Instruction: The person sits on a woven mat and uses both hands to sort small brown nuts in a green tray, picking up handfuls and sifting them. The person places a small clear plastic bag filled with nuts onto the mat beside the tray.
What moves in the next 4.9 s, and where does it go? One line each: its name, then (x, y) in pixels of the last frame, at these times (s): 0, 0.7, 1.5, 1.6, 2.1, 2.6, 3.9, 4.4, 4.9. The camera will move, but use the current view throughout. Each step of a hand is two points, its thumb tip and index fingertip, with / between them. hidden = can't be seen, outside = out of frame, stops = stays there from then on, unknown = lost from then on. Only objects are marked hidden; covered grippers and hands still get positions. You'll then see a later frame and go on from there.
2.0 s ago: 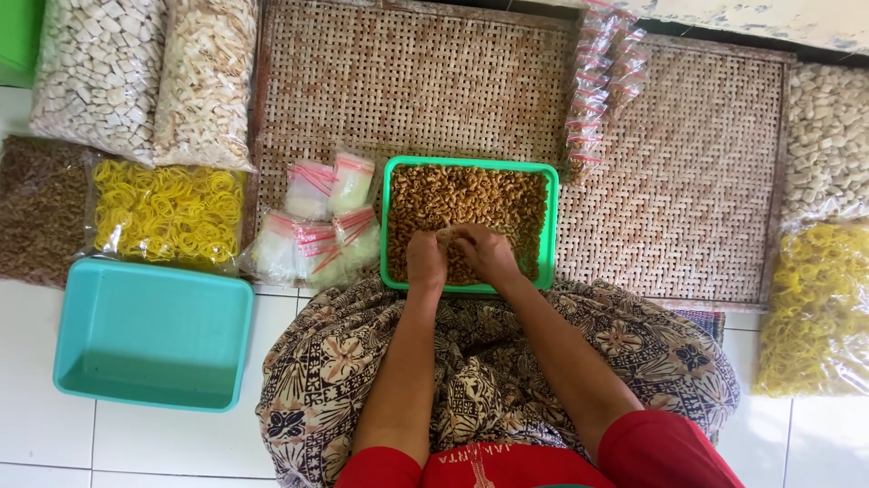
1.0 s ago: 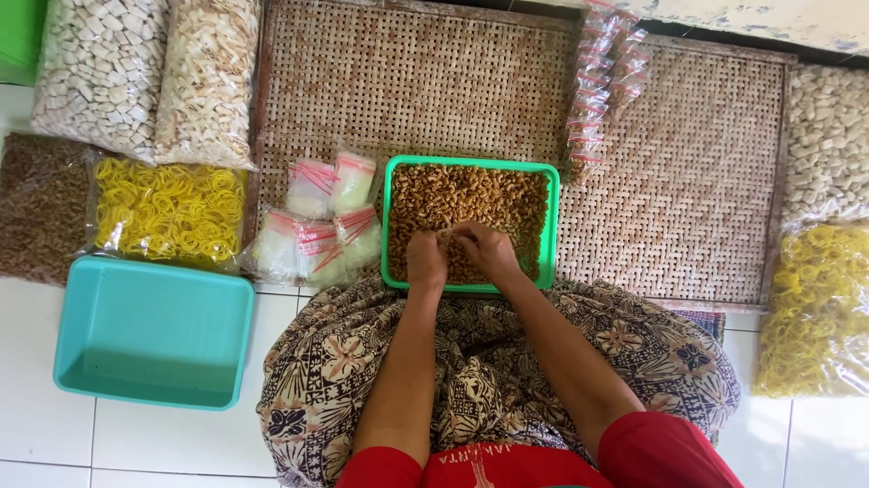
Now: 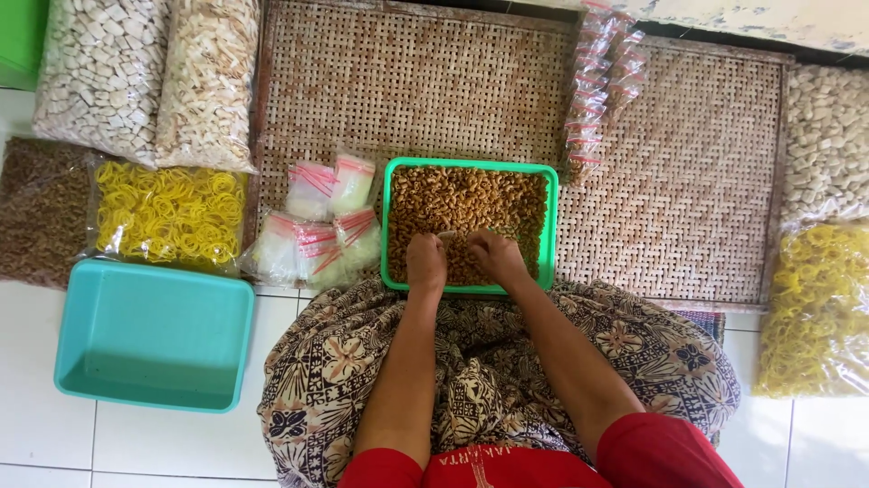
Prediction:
right hand: (473, 248)/(468, 241) (468, 270)/(460, 258) (454, 240)/(453, 233) (447, 238)/(445, 231) (487, 276)/(486, 270) (470, 244)/(467, 240) (449, 237)/(444, 227) (489, 275)/(488, 268) (461, 241)/(458, 232)

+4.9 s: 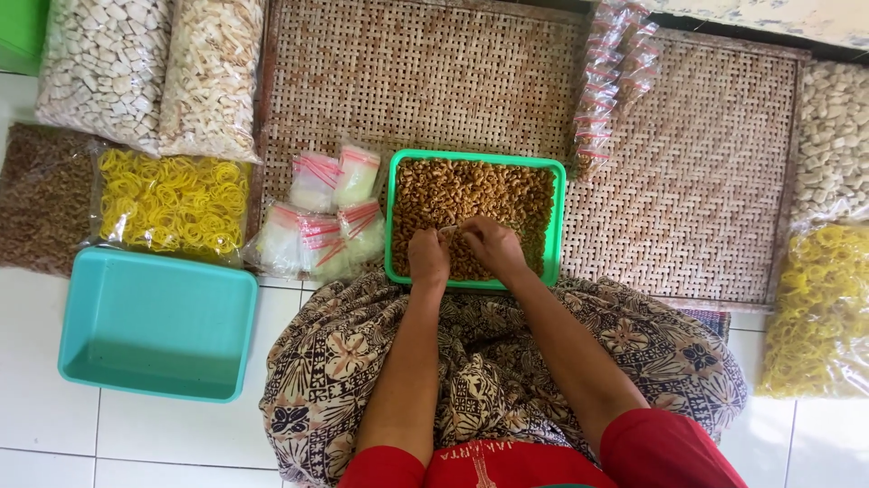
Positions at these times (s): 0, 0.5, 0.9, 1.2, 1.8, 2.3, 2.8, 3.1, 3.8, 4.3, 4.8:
small clear plastic bag: (447, 235) (447, 234) (445, 235) (443, 235) (445, 234) (446, 239) (447, 240) (446, 244) (443, 252) stops
left hand: (440, 239)/(441, 241) (439, 240)/(441, 241) (438, 240)/(440, 239) (438, 240)/(439, 242) (437, 239)/(439, 238) (436, 243)/(439, 246) (438, 244)/(441, 249) (440, 249)/(441, 259) (437, 258)/(438, 259) stops
right hand: (465, 237)/(462, 228) (484, 268)/(483, 260) (482, 260)/(479, 259) (456, 235)/(452, 227) (482, 222)/(479, 210) (490, 254)/(485, 245) (458, 241)/(459, 233) (488, 243)/(490, 235) (491, 273)/(490, 270) (466, 247)/(458, 240) (471, 263)/(468, 257)

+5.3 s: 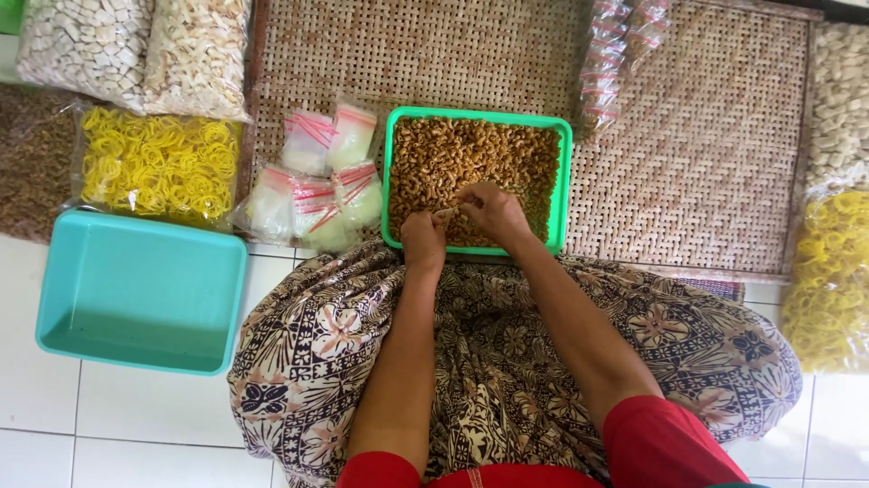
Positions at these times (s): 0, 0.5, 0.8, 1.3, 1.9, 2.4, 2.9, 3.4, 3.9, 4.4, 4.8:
right hand: (462, 208)/(462, 199) (487, 223)/(486, 219) (480, 244)/(478, 242) (480, 219)/(475, 212) (460, 234)/(453, 234) (466, 247)/(462, 247) (478, 248)/(474, 244) (452, 210)/(451, 204) (504, 240)/(503, 231) (474, 207)/(472, 201) (485, 224)/(483, 220)

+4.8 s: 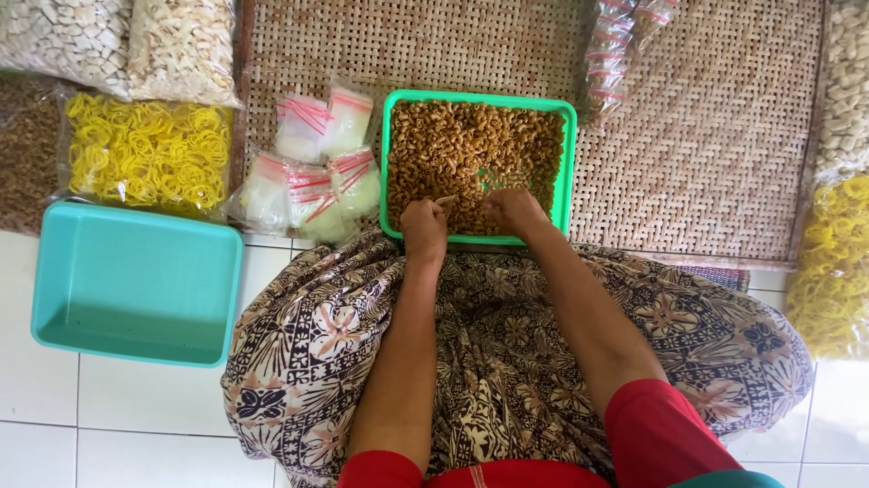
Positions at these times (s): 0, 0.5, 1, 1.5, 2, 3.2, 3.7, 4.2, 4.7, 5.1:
right hand: (486, 213)/(484, 209) (487, 222)/(487, 218) (473, 205)/(469, 202) (482, 227)/(482, 223) (486, 193)/(486, 187) (474, 191)/(474, 184) (496, 226)/(496, 219) (507, 214)/(504, 210) (499, 226)/(495, 217) (489, 204)/(486, 198)

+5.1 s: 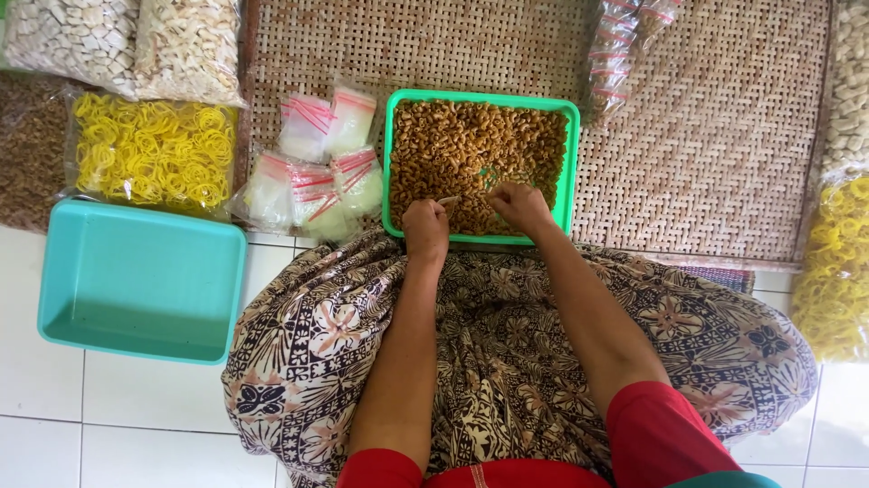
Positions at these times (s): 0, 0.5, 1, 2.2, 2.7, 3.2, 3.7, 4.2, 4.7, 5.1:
right hand: (492, 205)/(490, 200) (485, 202)/(485, 196) (498, 225)/(496, 220) (499, 235)/(500, 223) (487, 207)/(488, 201) (496, 220)/(498, 217) (496, 232)/(495, 228) (482, 210)/(483, 205) (474, 204)/(472, 199) (475, 219)/(472, 213)

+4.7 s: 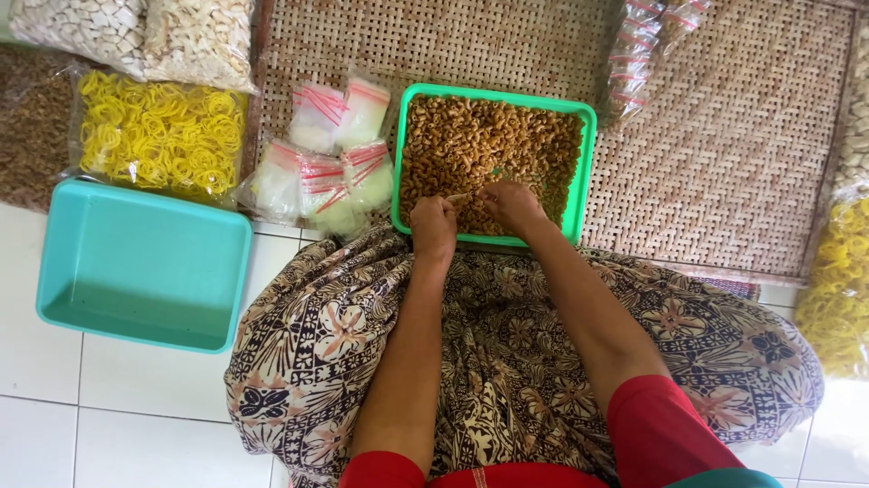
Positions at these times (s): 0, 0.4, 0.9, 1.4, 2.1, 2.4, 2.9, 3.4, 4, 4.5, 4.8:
right hand: (485, 202)/(483, 197) (485, 217)/(482, 211) (478, 198)/(472, 188) (494, 228)/(493, 223) (467, 191)/(460, 184) (482, 213)/(480, 205) (492, 221)/(490, 218) (461, 203)/(449, 197) (477, 226)/(477, 213) (480, 225)/(483, 219) (474, 229)/(483, 220)

